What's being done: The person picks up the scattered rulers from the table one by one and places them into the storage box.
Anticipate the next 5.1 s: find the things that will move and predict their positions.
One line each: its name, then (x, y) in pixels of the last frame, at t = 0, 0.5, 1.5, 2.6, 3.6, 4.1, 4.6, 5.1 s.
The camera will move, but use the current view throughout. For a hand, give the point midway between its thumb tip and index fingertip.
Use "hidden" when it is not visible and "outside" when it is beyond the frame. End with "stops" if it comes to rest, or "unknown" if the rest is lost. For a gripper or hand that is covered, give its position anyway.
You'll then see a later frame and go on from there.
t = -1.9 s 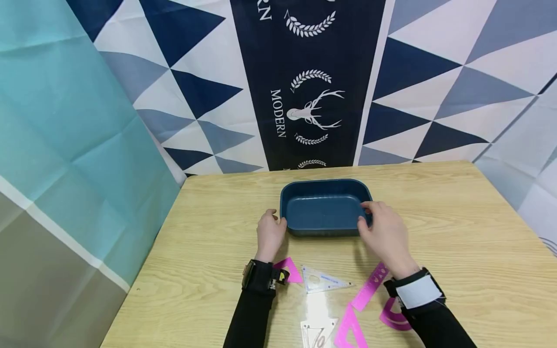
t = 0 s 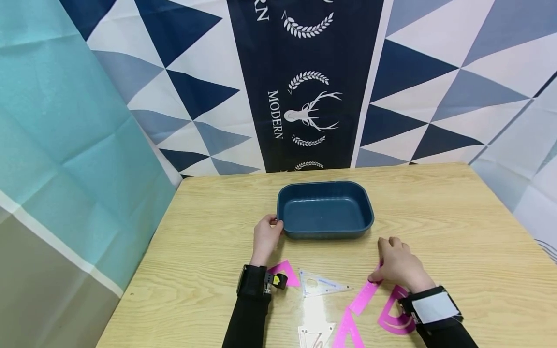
pink straight ruler: (367, 289) (367, 284) (366, 279) (360, 269) (361, 261) (354, 250) (345, 233) (336, 220)
right hand: (385, 260) (386, 262) (389, 269) (387, 271) (390, 264) (382, 249) (371, 233) (364, 222)

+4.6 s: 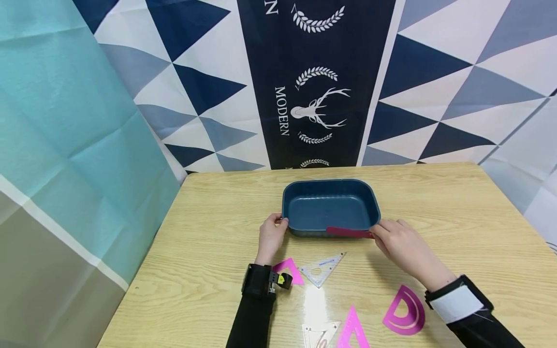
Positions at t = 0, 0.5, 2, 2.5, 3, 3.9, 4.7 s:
pink straight ruler: (352, 233) (343, 219) (327, 228) (325, 230) (328, 227) stops
right hand: (378, 232) (371, 221) (347, 225) (345, 227) (348, 227) (346, 241) (336, 260)

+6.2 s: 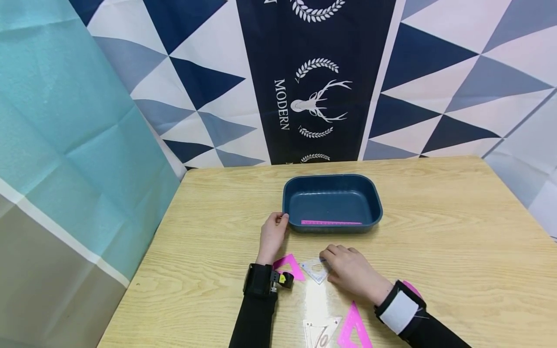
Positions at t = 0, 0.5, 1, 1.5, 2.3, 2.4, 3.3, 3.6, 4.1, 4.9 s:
clear triangle ruler with blue markings: (319, 269) (318, 270) (318, 269) (319, 268) (319, 270) (319, 270) (319, 237) (322, 223) (330, 208) (328, 214)
right hand: (334, 267) (334, 266) (336, 269) (337, 269) (337, 271) (337, 272) (339, 241) (341, 224) (352, 212) (351, 215)

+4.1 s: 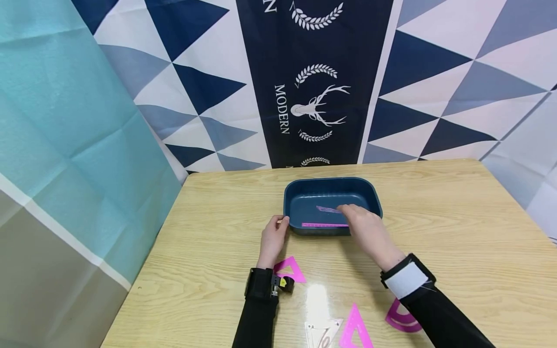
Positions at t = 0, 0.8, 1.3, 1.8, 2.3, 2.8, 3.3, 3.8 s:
clear triangle ruler with blue markings: (330, 210) (328, 216) (328, 218) (329, 221) (327, 223) hidden hidden hidden
right hand: (351, 213) (351, 217) (353, 217) (354, 218) (354, 219) (359, 220) (374, 224) (397, 231)

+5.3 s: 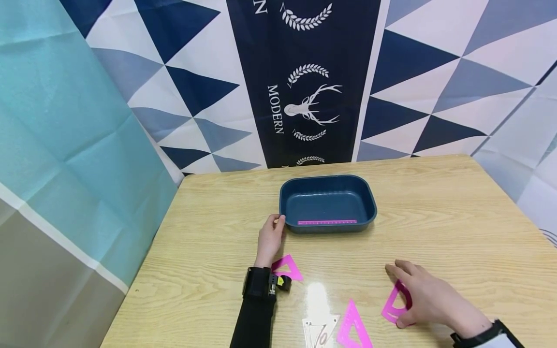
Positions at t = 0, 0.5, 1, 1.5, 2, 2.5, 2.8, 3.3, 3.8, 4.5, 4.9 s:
pink protractor: (399, 304) (399, 303) (398, 301) (396, 300) (396, 301) (394, 299) (388, 289) (378, 264) (369, 249) (358, 235) (352, 226)
right hand: (400, 296) (405, 300) (407, 297) (406, 298) (406, 303) (404, 301) (398, 289) (385, 263) (377, 247) (366, 235) (360, 228)

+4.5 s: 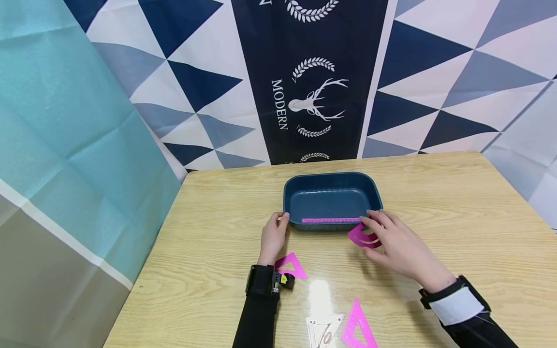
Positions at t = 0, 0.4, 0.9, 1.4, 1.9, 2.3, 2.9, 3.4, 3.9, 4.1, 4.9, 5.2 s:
pink protractor: (366, 235) (358, 226) (349, 212) (346, 207) (344, 206) (345, 208) (344, 212) (342, 214) (342, 216) (341, 217) (342, 211) (342, 211)
right hand: (372, 234) (366, 227) (356, 213) (355, 207) (355, 207) (355, 207) (354, 213) (353, 215) (354, 216) (354, 216) (358, 220) (361, 234)

